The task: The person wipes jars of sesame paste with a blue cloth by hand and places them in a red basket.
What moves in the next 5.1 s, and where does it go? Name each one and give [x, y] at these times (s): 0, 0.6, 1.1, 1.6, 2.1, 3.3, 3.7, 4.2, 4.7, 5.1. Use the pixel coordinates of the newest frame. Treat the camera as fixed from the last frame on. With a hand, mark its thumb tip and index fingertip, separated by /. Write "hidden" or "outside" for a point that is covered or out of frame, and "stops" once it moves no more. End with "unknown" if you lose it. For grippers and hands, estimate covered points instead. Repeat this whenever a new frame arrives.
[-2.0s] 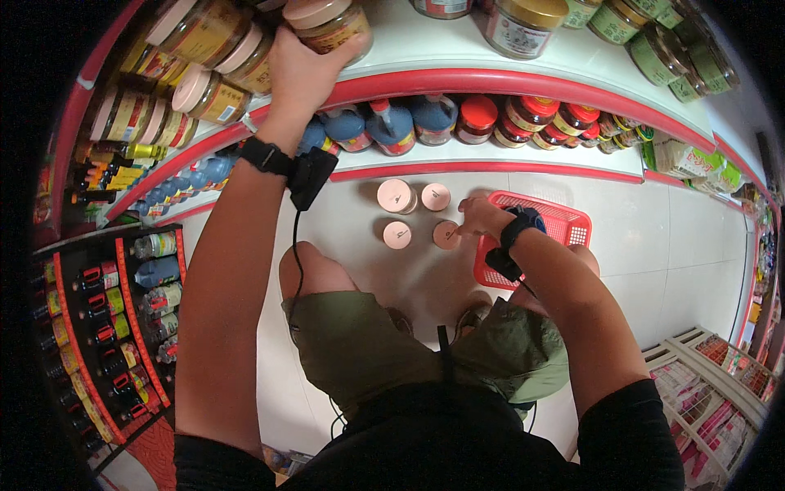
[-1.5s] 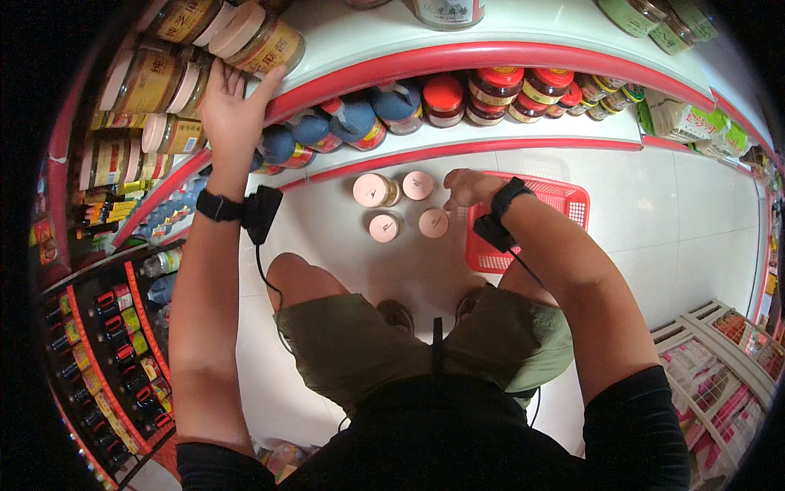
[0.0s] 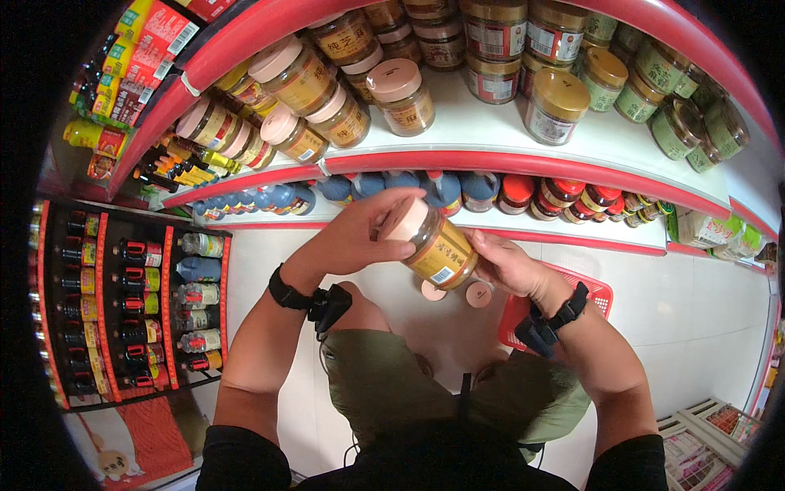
sesame paste jar with pink lid: [432, 243] [450, 214] [427, 201] [442, 201] [474, 127] [354, 57] [342, 58] [339, 56] [339, 56] hidden
left hand: [412, 253]/[423, 197] [426, 224]/[434, 155] [447, 186]/[420, 142] [446, 179]/[427, 140] [450, 161]/[452, 142] [435, 174]/[419, 127] [426, 178]/[418, 134] [427, 179]/[419, 138] [416, 183]/[410, 139] [422, 187]/[426, 155]
right hand: [466, 236]/[443, 235] [490, 197]/[428, 217] [448, 229]/[444, 180] [452, 228]/[443, 181] [462, 156]/[485, 107] [354, 80]/[388, 29] [346, 86]/[383, 31] [392, 104]/[420, 73] [492, 277]/[486, 263] [489, 277]/[481, 257]

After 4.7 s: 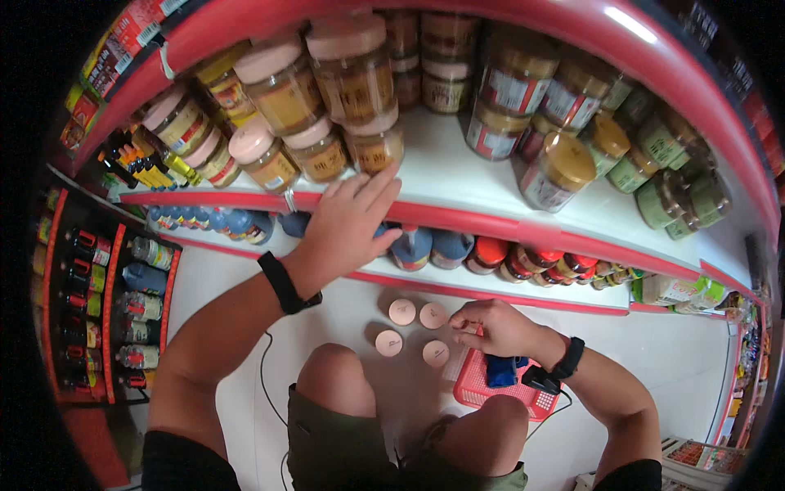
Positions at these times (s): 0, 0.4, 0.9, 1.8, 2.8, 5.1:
sesame paste jar with pink lid: [432, 315] [432, 315] [430, 314] [451, 322] [443, 331] [451, 271]
left hand: [394, 235]/[398, 185] [401, 241]/[413, 207] [389, 327]/[407, 307] [383, 326]/[398, 301] [425, 361]/[449, 308] [449, 321]/[431, 235]
right hand: [461, 341]/[456, 326] [450, 336]/[444, 315] [436, 329]/[425, 301] [456, 334]/[448, 314] [473, 341]/[452, 301] [438, 306]/[479, 240]

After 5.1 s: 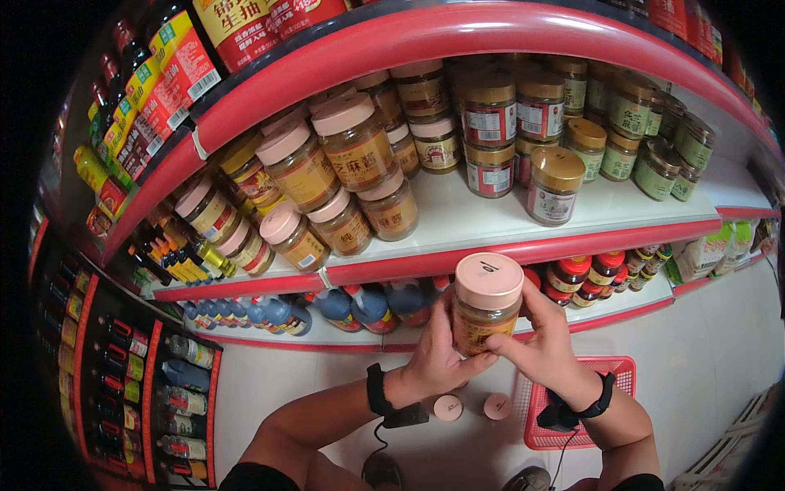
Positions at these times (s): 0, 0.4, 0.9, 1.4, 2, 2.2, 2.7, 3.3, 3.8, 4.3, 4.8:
sesame paste jar with pink lid: [486, 304] [493, 303] [487, 291] [436, 265] [419, 255] [419, 252] [411, 242] [445, 211] [445, 192] [440, 184] [441, 165]
left hand: [498, 357]/[459, 280] [508, 354]/[470, 278] [502, 340]/[455, 266] [467, 312]/[401, 240] [452, 298]/[387, 236] [453, 293]/[382, 233] [450, 282]/[378, 228] [456, 272]/[402, 211] [457, 284]/[441, 253] [463, 286]/[448, 264] [462, 292]/[444, 278]
right hand: [483, 344]/[503, 270] [498, 330]/[509, 272] [475, 338]/[499, 264] [455, 153]/[451, 146] [384, 182]/[398, 148] [394, 180]/[404, 144] [414, 272]/[430, 191] [438, 226]/[464, 168] [431, 199]/[464, 158] [449, 232]/[448, 219] [447, 220]/[451, 200]

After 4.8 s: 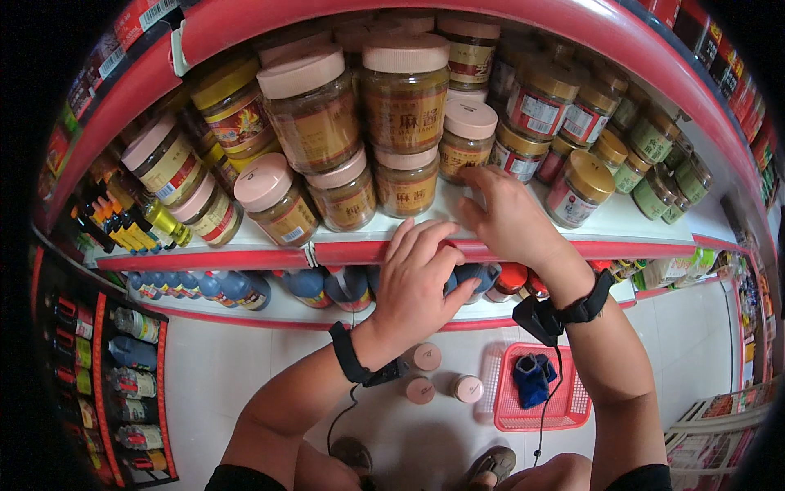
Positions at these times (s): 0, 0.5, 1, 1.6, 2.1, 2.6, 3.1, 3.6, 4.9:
sesame paste jar with pink lid: [467, 389] [467, 389] [465, 387] [525, 356] [546, 240] [505, 87] [479, 76] stops
left hand: [471, 283]/[455, 268] [466, 348]/[466, 335] [429, 382]/[442, 362] [504, 411]/[516, 332] [522, 315]/[471, 180] [488, 305]/[478, 262] [482, 325]/[475, 282] [473, 286]/[459, 249] [445, 250]/[425, 207]
right hand: [463, 203]/[468, 180] [487, 382]/[486, 379] [461, 404]/[455, 384] [541, 382]/[532, 309] [535, 293]/[571, 183] [488, 97]/[527, 51] [459, 95]/[499, 50] [459, 106]/[506, 43] [487, 133]/[516, 119]

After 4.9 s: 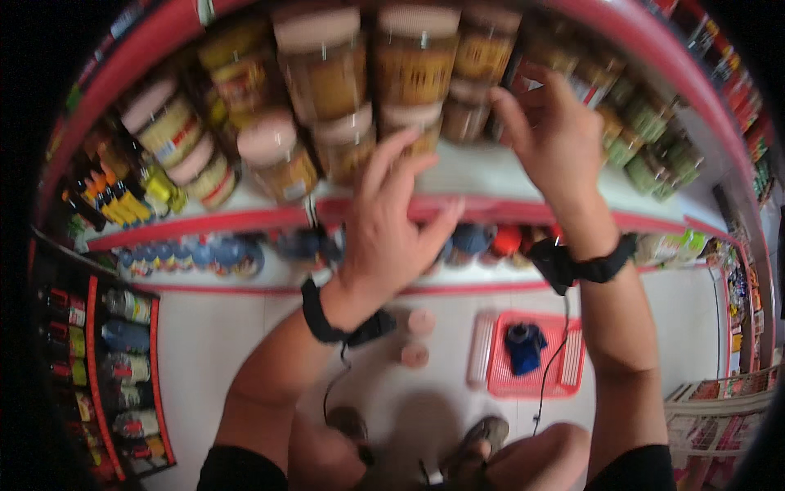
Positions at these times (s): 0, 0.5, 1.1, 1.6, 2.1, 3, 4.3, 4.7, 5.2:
sesame paste jar with pink lid: [415, 355] [414, 354] [466, 350] [529, 283] [544, 263] [510, 189] [476, 141] stops
left hand: [449, 203]/[431, 160] [468, 267]/[462, 263] [484, 295]/[482, 275] [519, 336]/[528, 251] [527, 323]/[510, 215] [510, 258]/[452, 179] [492, 355]/[495, 336] [420, 317]/[413, 316] [432, 319]/[424, 311]
right hand: [492, 95]/[520, 85] [436, 380]/[413, 346] [488, 362]/[470, 320] [544, 271]/[542, 240] [572, 296]/[563, 207] [497, 213]/[524, 145] [462, 167]/[505, 108] [456, 357]/[452, 335] [420, 338]/[408, 311]

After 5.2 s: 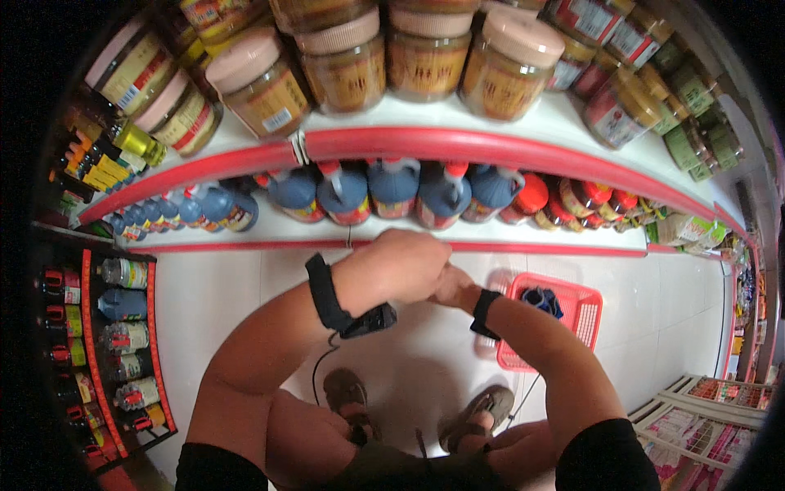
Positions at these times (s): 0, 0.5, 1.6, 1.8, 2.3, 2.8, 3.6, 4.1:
sesame paste jar with pink lid: hidden [549, 242] [559, 10] [530, 8] outside stops
blue cloth: [541, 302] [541, 302] [541, 302] [541, 302] [541, 302] [541, 302] [570, 311] [513, 309]
red plastic basket: [549, 324] [549, 324] [549, 324] [549, 324] [549, 324] [549, 324] [542, 322] [483, 325]
left hand: [436, 281]/[427, 270] [529, 320]/[540, 206] [531, 179]/[471, 65] [519, 183]/[480, 80] [499, 191]/[493, 104] [503, 208]/[526, 159] [496, 301]/[510, 278] [466, 311]/[472, 284]
right hand: [423, 297]/[410, 268] [563, 261]/[575, 183] outside [510, 2]/outside [574, 14]/outside [540, 333]/[558, 298] [575, 326]/[583, 312] [529, 319]/[529, 307]

